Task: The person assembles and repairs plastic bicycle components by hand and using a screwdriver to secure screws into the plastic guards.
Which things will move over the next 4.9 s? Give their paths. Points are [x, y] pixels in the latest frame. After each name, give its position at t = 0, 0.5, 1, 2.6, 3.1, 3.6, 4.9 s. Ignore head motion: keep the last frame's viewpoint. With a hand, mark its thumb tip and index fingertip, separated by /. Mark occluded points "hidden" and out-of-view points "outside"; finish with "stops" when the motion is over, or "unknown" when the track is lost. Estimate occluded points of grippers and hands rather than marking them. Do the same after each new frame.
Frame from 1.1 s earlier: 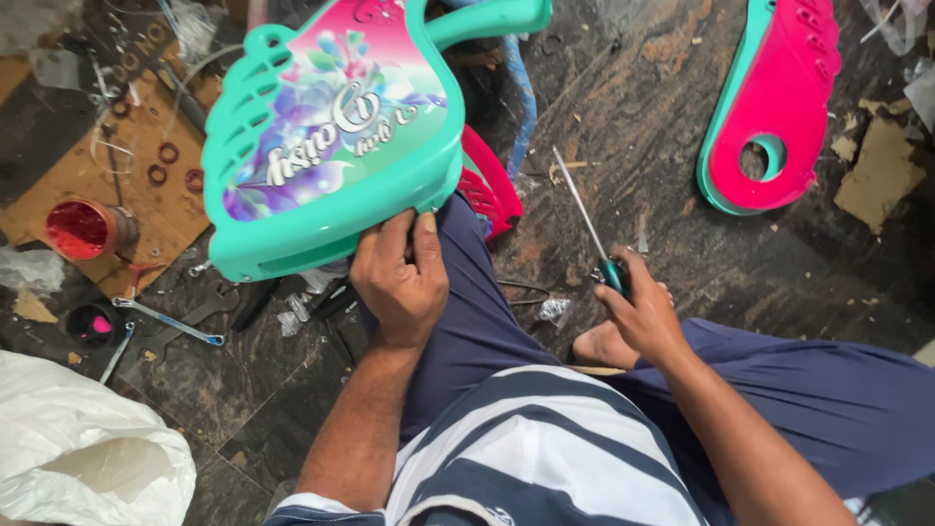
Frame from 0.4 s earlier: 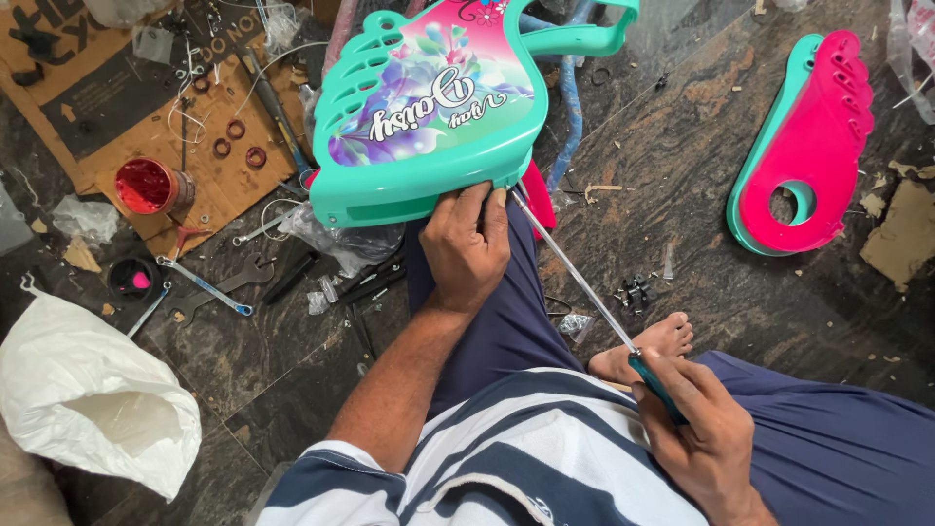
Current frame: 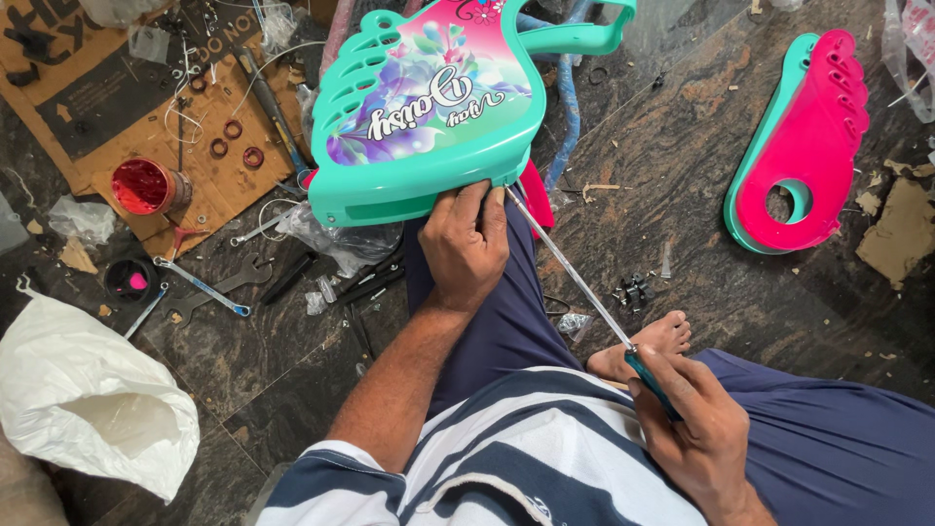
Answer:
teal floral Daisy bicycle guard: [427, 108] [430, 106] [431, 106] [424, 112] [432, 108] [442, 107] [468, 115]
long screwdriver with teal handle: [599, 307] [601, 308] [600, 307] [597, 317] [606, 318] [606, 322] [645, 327]
left hand: [500, 189]/[491, 170] [501, 188]/[494, 170] [502, 188]/[495, 169] [495, 191]/[489, 173] [499, 190]/[494, 173] [499, 193]/[496, 178] [489, 200]/[475, 188]
right hand: [636, 388]/[645, 347] [636, 390]/[646, 350] [638, 388]/[644, 350] [646, 386]/[641, 360] [652, 390]/[664, 370] [666, 375]/[648, 362] [668, 409]/[679, 344]

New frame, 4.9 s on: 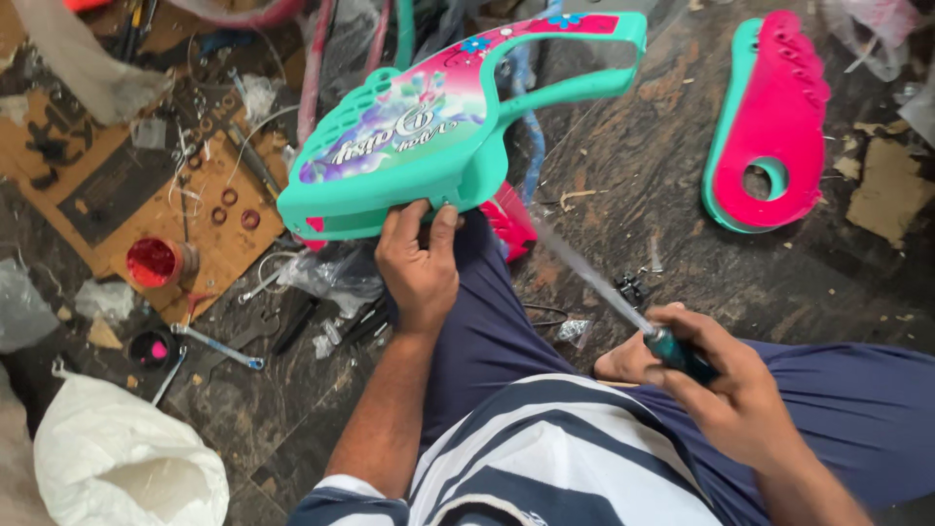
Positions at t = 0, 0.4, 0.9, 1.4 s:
teal floral Daisy bicycle guard: [416, 134] [634, 160] [805, 185] [823, 116]
long screwdriver with teal handle: [622, 305] [623, 193] [828, 170] [857, 130]
left hand: [449, 208]/[436, 200] [564, 253]/[564, 247] [687, 286]/[689, 235] [498, 321]/[499, 296]
right hand: [657, 381]/[657, 316] [619, 296]/[644, 268] [783, 242]/[831, 231] [774, 163]/[826, 154]

